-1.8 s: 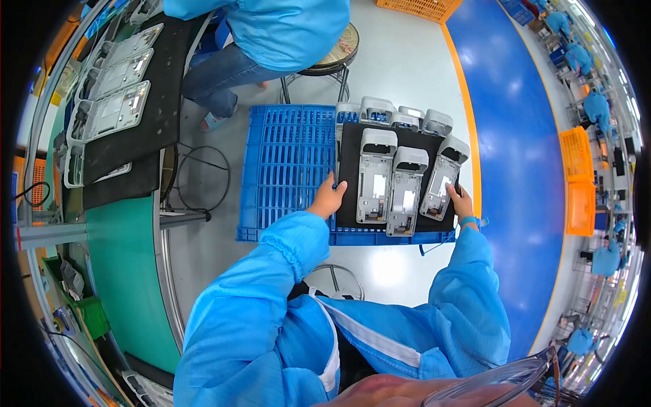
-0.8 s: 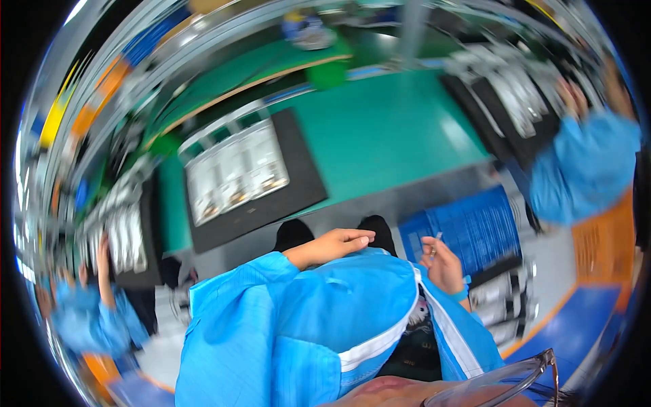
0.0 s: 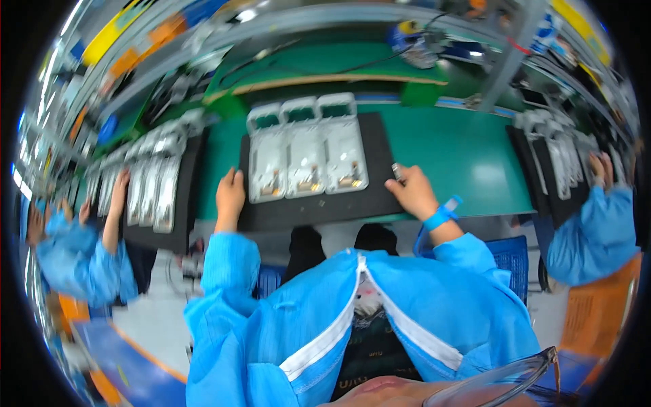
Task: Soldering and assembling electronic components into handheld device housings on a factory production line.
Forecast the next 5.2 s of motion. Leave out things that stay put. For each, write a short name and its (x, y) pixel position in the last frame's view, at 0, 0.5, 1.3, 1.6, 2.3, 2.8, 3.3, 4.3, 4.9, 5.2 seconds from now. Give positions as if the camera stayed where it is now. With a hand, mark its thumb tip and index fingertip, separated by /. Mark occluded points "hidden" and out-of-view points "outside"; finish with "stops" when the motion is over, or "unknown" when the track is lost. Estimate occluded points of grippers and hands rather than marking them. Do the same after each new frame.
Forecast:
black foam tray with three grey housings: (313, 168) (363, 167) (341, 160) (341, 160) (341, 160) (341, 160) (341, 160) (360, 175) stops
soldering iron: (261, 55) (261, 55) (249, 59) (266, 58) (267, 13) (387, 37) (438, 98) (448, 152) (446, 152) (438, 146)
left hand: (238, 174)/(233, 169) (289, 174)/(282, 161) (237, 62)/(238, 61) (259, 59)/(259, 53) (251, 25)/(254, 20) (383, 44)/(388, 48) (442, 141)/(429, 136) (281, 159)/(276, 152) (297, 167)/(282, 154) unknown
right hand: (390, 185)/(397, 174) (436, 188)/(445, 182) (462, 158)/(463, 154) (471, 167)/(470, 162) (481, 165)/(487, 148) (449, 182)/(440, 155) (482, 128)/(451, 91) (461, 134)/(443, 137) (449, 126)/(431, 131) (441, 130)/(430, 129)

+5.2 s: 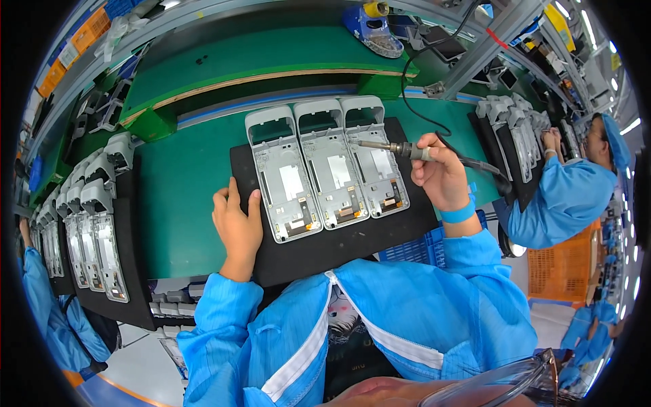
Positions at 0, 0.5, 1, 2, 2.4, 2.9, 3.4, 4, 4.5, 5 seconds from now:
soldering iron: (419, 153) (431, 154) (444, 157) (422, 144) (412, 138) (410, 139) stops
right hand: (436, 145)/(421, 143) (446, 145)/(426, 145) (464, 141)/(438, 145) (431, 128)/(417, 134) (420, 124)/(418, 135) (420, 125)/(415, 135) (417, 122)/(414, 134) stops

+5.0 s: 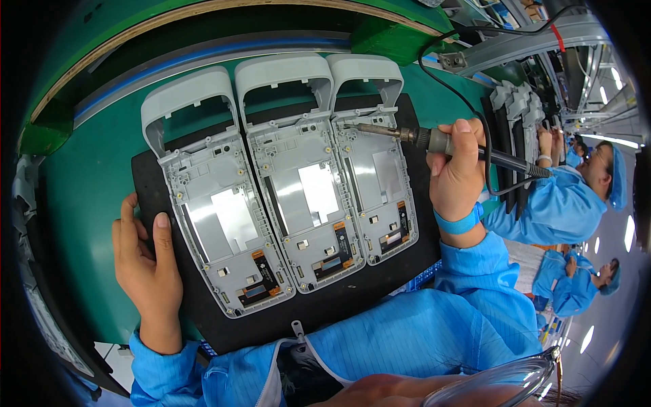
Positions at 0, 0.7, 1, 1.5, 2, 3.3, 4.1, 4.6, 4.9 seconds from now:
black foam tray with three grey housings: (297, 207) (298, 209) (299, 215) (290, 219) (290, 219) hidden (287, 220) stops
soldering iron: (437, 141) (463, 158) (378, 144) (370, 139) (371, 138) (254, 152) (349, 133) (371, 138) (371, 137)
right hand: (462, 119)/(449, 138) (502, 135)/(477, 148) (404, 114)/(388, 137) (396, 106)/(383, 134) (396, 105)/(384, 132) (262, 110)/(264, 140) (378, 97)/(363, 122) (396, 107)/(381, 132) (396, 105)/(381, 131)

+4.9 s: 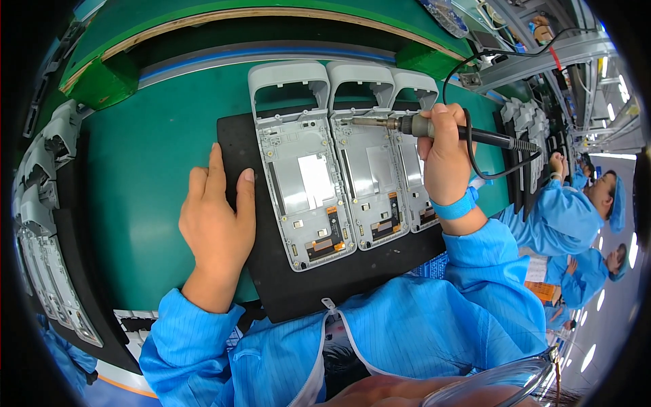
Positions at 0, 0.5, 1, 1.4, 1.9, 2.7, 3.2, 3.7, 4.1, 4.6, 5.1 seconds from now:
black foam tray with three grey housings: (356, 188) (356, 188) (364, 186) (347, 171) (421, 166) (445, 138) stops
soldering iron: (422, 126) (443, 128) (584, 219) (614, 244) (608, 243) (597, 213) (563, 187) (548, 192) (543, 193) stops
stack of black foam trays with grey housings: (56, 270) (56, 270) (56, 270) (56, 270) (56, 270) (56, 270) (53, 271) (54, 266) (54, 265) (52, 256) (55, 243)
left hand: (246, 176)/(217, 150) (246, 174)/(217, 148) (245, 185)/(216, 163) (244, 210)/(214, 172) (365, 187)/(341, 156) unknown
right hand: (440, 106)/(429, 123) (464, 110)/(450, 126) (605, 204)/(591, 208) (629, 242)/(622, 240) (613, 253)/(619, 231) (624, 203)/(616, 208) (591, 181)/(582, 189) (574, 179)/(564, 194) (569, 183)/(559, 197) (570, 189)/(558, 204) (570, 190)/(561, 202)

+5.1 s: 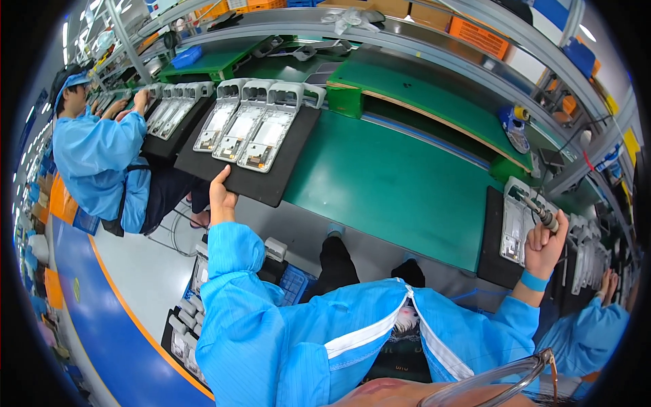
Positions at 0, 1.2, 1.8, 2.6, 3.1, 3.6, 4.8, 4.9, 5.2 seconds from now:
soldering iron: (545, 217) (569, 253) (569, 271) (540, 234) (528, 217) (518, 215) stops
stack of black foam trays with grey housings: (247, 137) (371, 208) (443, 216) stops
left hand: (229, 167)/(232, 160) (344, 255)/(345, 242) (438, 261)/(433, 249) (360, 170)/(361, 157) (364, 161)/(363, 157) stops
right hand: (563, 214)/(554, 216) (581, 249)/(574, 254) (581, 267)/(573, 270) (551, 227)/(543, 228) (538, 208)/(531, 212) (522, 207)/(520, 213) stops

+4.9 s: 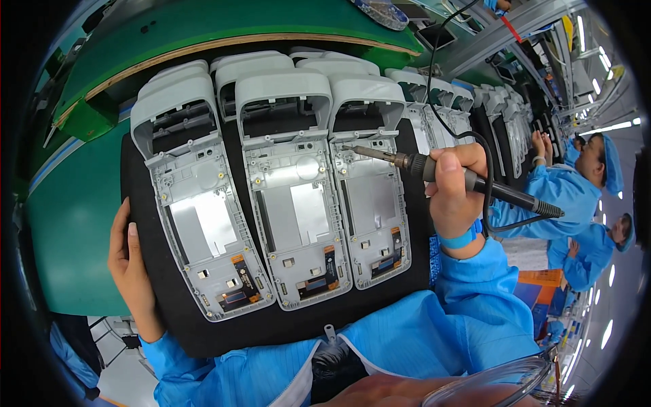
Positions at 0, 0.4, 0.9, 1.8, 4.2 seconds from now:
soldering iron: (432, 170) (440, 171) (354, 166) (352, 162) (219, 159)
left hand: (130, 227)/(128, 203) (131, 225)/(128, 201) (143, 240)/(133, 201) (151, 237)/(136, 200) unknown
right hand: (447, 154)/(438, 159) (459, 156)/(447, 162) (357, 153)/(363, 157) (352, 149)/(361, 152) (203, 144)/(229, 149)

